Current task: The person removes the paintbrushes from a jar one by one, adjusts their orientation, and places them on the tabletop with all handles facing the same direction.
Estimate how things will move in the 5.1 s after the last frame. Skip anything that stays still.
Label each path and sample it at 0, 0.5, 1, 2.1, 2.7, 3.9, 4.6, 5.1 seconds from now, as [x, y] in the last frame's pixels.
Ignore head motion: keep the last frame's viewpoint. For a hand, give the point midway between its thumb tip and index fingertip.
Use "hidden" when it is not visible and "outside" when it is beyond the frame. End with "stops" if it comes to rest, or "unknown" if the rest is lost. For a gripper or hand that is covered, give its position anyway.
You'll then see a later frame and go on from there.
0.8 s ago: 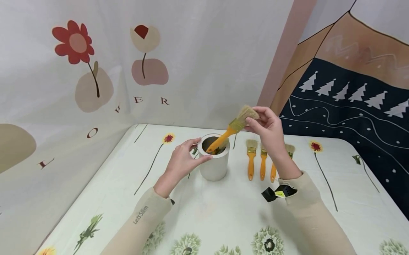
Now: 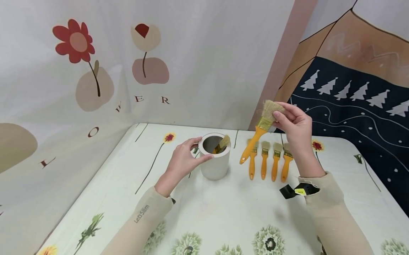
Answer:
wide paintbrush with orange handle: [261, 130] [279, 133] [289, 145] [303, 159] [301, 164] [305, 168] stops
right hand: [270, 107] [289, 111] [297, 122] [307, 140] [305, 148] [277, 132] [237, 137] [220, 144]

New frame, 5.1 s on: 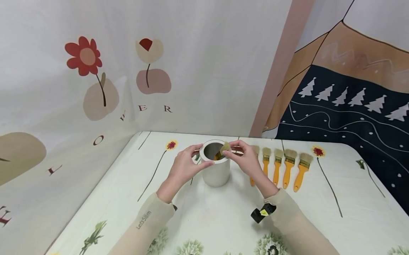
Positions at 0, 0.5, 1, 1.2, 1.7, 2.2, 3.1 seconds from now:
paintbrush with orange handle: [221, 152] [223, 151] [232, 143] [245, 133] [287, 135] [312, 151] [316, 172]
right hand: [221, 150] [221, 144] [241, 126] [257, 117] [299, 116] [324, 133] [323, 159]

